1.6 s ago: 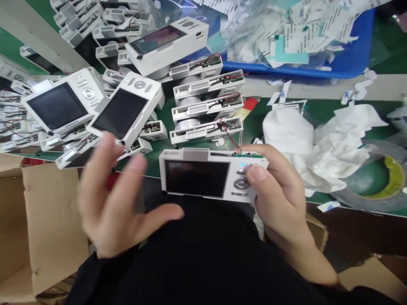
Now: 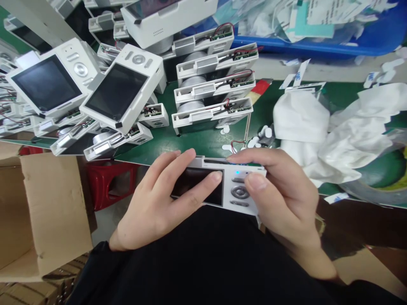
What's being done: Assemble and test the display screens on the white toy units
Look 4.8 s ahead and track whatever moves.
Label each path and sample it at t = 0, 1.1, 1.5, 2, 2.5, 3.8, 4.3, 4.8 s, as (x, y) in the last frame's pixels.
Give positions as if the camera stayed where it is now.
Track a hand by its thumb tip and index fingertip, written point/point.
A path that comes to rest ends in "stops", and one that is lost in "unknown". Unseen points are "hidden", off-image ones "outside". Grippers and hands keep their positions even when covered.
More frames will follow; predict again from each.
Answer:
white toy camera with loose wires: (216, 184) (213, 186) (211, 187) (213, 186) (211, 182) (211, 184) (212, 183) (210, 168)
left hand: (192, 188)/(213, 175) (205, 205)/(192, 152) (204, 206)/(194, 158) (206, 206)/(200, 158) (204, 200)/(200, 152) (212, 209)/(198, 157) (211, 205)/(199, 157) (206, 188)/(193, 149)
right hand: (241, 175)/(227, 162) (245, 165)/(226, 161) (239, 166)/(223, 163) (244, 168)/(228, 161) (241, 163)/(225, 158) (240, 160)/(223, 160) (240, 160)/(224, 159) (219, 169)/(221, 138)

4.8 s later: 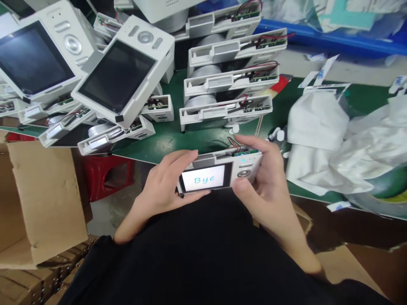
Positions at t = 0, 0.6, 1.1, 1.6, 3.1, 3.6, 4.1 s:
white toy camera with dark screen: (123, 70) (123, 70) (123, 70) (123, 70) (128, 102) (204, 147) (223, 186)
white toy camera with loose wires: (218, 172) (218, 167) (219, 165) (218, 164) (211, 165) hidden hidden
left hand: (210, 191)/(202, 150) (213, 186)/(202, 148) (214, 182)/(207, 142) (211, 181)/(209, 138) unknown
right hand: (228, 174)/(233, 139) (229, 159)/(231, 133) (221, 170)/(237, 133) unknown

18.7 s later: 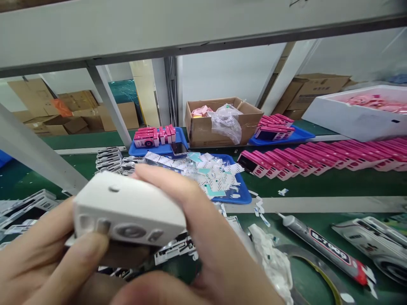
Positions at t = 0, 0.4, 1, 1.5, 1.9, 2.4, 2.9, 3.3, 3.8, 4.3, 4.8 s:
white toy camera with dark screen: hidden (151, 208) (165, 192) (162, 189) (162, 192) (165, 192) (164, 194) (164, 193) (164, 196) (169, 197) (168, 198)

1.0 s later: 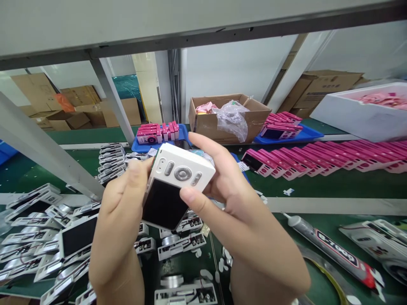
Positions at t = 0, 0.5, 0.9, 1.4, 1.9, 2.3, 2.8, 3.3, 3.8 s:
white toy camera with dark screen: (175, 186) (173, 183) (173, 186) (176, 186) (176, 188) (174, 188) (176, 190) (181, 192) (181, 192)
left hand: (143, 160)/(163, 156) (159, 167)/(164, 154) (140, 168)/(157, 159) (162, 172)/(170, 151) (163, 176)/(169, 151) (138, 173)/(153, 156) (175, 182)/(180, 156) (174, 190)/(182, 152) (175, 185)/(187, 154)

